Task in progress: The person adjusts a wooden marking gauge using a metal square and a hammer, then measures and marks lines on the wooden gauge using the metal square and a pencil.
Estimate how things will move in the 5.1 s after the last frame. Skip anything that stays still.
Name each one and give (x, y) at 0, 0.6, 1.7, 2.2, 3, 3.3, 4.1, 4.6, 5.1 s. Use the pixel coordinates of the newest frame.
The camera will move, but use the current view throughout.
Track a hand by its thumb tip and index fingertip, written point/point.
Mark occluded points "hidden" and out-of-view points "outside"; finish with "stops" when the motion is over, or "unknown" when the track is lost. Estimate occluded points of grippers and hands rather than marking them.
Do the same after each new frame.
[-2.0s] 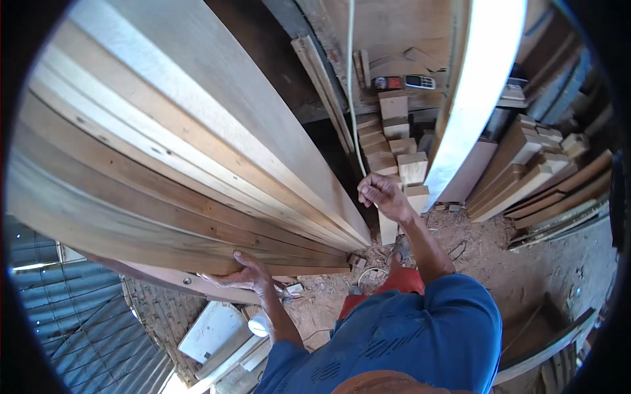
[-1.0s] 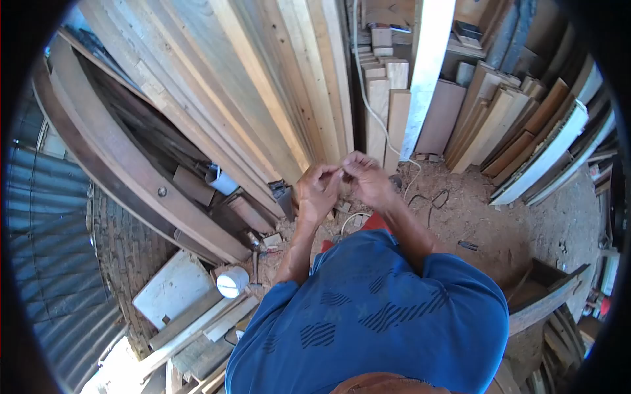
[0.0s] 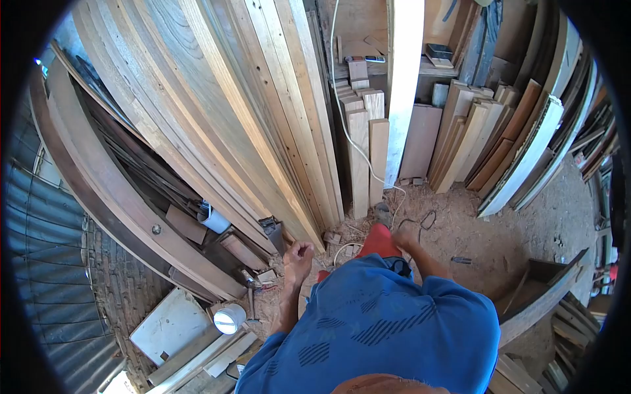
wooden marking gauge: hidden hidden (454, 372) (454, 372) (454, 372) (454, 372) (450, 370) (435, 381) (436, 380)
left hand: (310, 247)/(309, 249) (338, 194)/(338, 195) (336, 361)/(335, 359) (356, 383)/(357, 382) (360, 393)/(361, 392) outside (447, 369)/(459, 367) (435, 376)/(440, 381) (437, 375)/(440, 380)
right hand: (392, 241)/(396, 240) (394, 207)/(397, 208) (327, 275)/(331, 274) (342, 374)/(346, 369) (355, 393)/(355, 389) (345, 388)/(346, 386) (330, 385)/(329, 384) (385, 392)/outside outside

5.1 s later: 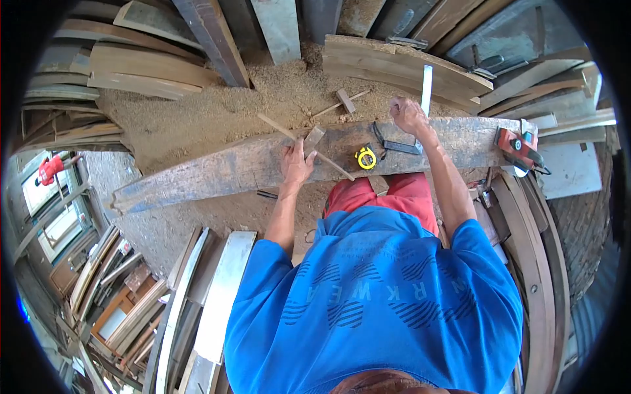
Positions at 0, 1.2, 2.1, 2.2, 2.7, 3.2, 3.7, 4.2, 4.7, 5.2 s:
wooden marking gauge: (312, 143) (313, 142) (314, 142) (314, 144) (312, 138) (314, 141) (315, 142) (312, 138) (311, 142) (330, 139)
wooden marking gauge: (345, 100) (332, 98) (470, 154) (466, 194) (398, 253) (393, 260) (398, 262) hidden hidden hidden
metal try square with black handle: (425, 106) (425, 106) (425, 106) (425, 106) (425, 106) (425, 106) (425, 106) (425, 106) (424, 115) (435, 122)
left hand: (314, 155)/(301, 138) (311, 158)/(305, 136) (315, 157)/(302, 140) (317, 157)/(304, 141) (313, 147)/(298, 132) (313, 147)/(299, 133) (314, 150)/(301, 130) (311, 149)/(298, 128) (309, 159)/(301, 140) (327, 158)/(322, 130)
right hand: (394, 109)/(394, 108) (341, 107)/(342, 106) (476, 169)/(475, 172) (466, 203)/(464, 205) (393, 243)/(391, 242) (389, 252)/(387, 251) (390, 257)/(387, 256) (389, 175)/(400, 167) (416, 150)/(425, 145) (428, 154)/(427, 153)

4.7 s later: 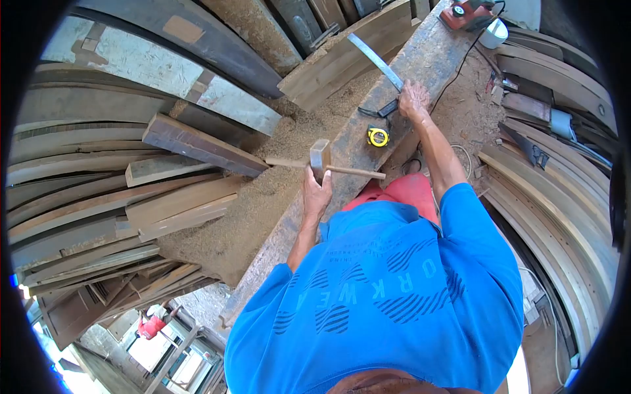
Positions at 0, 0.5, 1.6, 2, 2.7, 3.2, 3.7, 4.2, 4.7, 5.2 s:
wooden marking gauge: (319, 160) (314, 140) (328, 137) (312, 158) (312, 158) (318, 162) (320, 160) (324, 158) (330, 155) (335, 155)
metal try square with black handle: (385, 68) (390, 63) (417, 109) (420, 121) (407, 157) (389, 176) (386, 177) (386, 178) (394, 148) (413, 140)
left hand: (329, 172)/(314, 165) (327, 156)/(307, 140) (310, 156)/(311, 133) (293, 151)/(310, 131) (296, 152)/(315, 136) (301, 152)/(318, 148) (302, 149)/(318, 145) (305, 148)/(320, 142) (310, 143)/(332, 137) (317, 146)/(325, 124)
right hand: (403, 96)/(407, 87) (407, 88)/(406, 88) (405, 151)/(405, 156) (405, 168)/(400, 181) (437, 179)/(443, 186) (416, 185)/(426, 192) (410, 184)/(419, 192) (411, 185)/(421, 194) (401, 184)/(406, 181) (414, 181)/(414, 183)

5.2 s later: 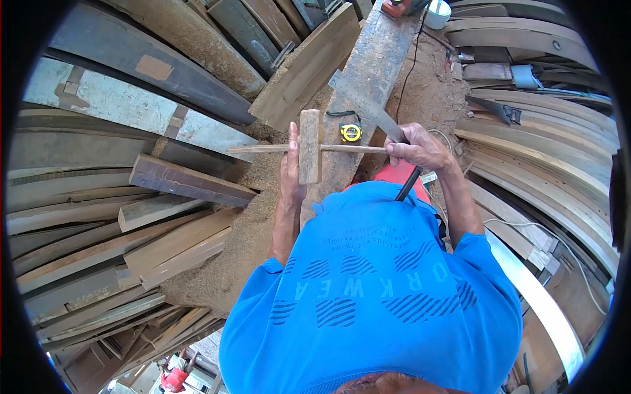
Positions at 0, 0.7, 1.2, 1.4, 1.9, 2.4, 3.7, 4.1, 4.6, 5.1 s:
wooden marking gauge: (310, 147) (322, 139) (308, 124) (299, 123) (297, 120) (258, 143) (292, 160) (295, 158) (298, 157) (302, 155)
metal try square with black handle: (379, 115) (388, 109) (382, 94) (386, 86) (381, 88) (400, 88) (361, 147) (363, 148) (364, 149) (367, 124)
left hand: (292, 142)/(295, 123) (307, 145)/(306, 119) (289, 144)/(292, 127) (309, 156)/(287, 126) (310, 133)/(287, 122) (238, 149)/(260, 116) (288, 163)/(300, 161) (290, 162)/(304, 161) (291, 162)/(306, 157) (280, 149)/(314, 143)
right hand: (389, 150)/(391, 153) (393, 143)/(395, 147) (386, 137)/(393, 148) (387, 134)/(390, 141) (384, 137)/(386, 141) (417, 114)/(415, 127) (389, 143)/(401, 148) (390, 143)/(403, 152) (388, 146)/(404, 156) (382, 156)/(382, 151)

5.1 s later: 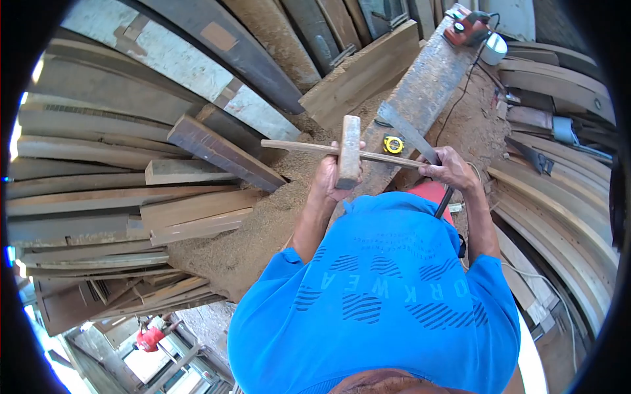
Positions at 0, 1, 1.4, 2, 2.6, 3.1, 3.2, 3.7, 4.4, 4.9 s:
wooden marking gauge: (349, 152) (353, 150) (347, 148) (356, 143) (347, 134) (334, 154) (336, 157) (341, 142) (337, 149) (336, 149)
metal try square with black handle: (414, 138) (423, 147) (428, 135) (433, 130) (419, 140) (423, 107) (413, 113) (422, 113) (405, 157) (404, 158)
left hand: (330, 141)/(362, 144) (343, 148)/(347, 120) (331, 142)/(341, 121) (336, 146)/(351, 130) (364, 153)/(345, 128) (305, 148)/(348, 155) (308, 150)/(349, 160) (320, 137)/(344, 125) (318, 142)/(339, 132) (318, 142)/(338, 135)
right hand: (421, 171)/(422, 167) (427, 178)/(429, 177) (429, 173)/(432, 174) (430, 171)/(434, 174) (422, 182)/(423, 182) (421, 145)/(414, 135) (414, 151)/(408, 143) (414, 156)/(415, 154) (435, 159)/(447, 168) (431, 159)/(441, 169)

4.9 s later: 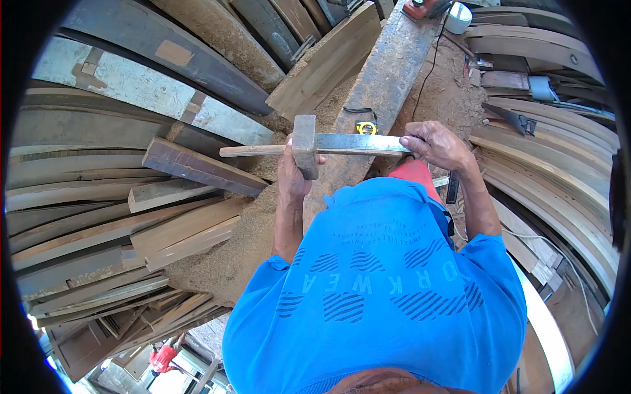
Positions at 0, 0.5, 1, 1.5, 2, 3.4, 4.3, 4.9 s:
wooden marking gauge: (305, 147) (306, 143) (331, 138) (324, 140) (321, 140) (312, 142) (316, 144) (298, 141)
metal try square with black handle: (375, 144) (384, 119) (392, 115) (398, 99) (398, 105) (390, 102) (395, 109) (395, 76)
left hand: (284, 143)/(305, 132) (288, 139)/(310, 129) (309, 137)/(319, 123) (306, 138)/(310, 118) (302, 139)/(309, 120) (292, 138)/(304, 122) (326, 152)/(305, 119) (276, 148)/(312, 148)
right hand: (404, 140)/(416, 148) (406, 136)/(411, 140) (394, 149)/(398, 148) (396, 138)/(399, 140) (400, 144)/(400, 143) (398, 141)/(402, 146) (400, 148)/(403, 151) (397, 116)/(392, 108)

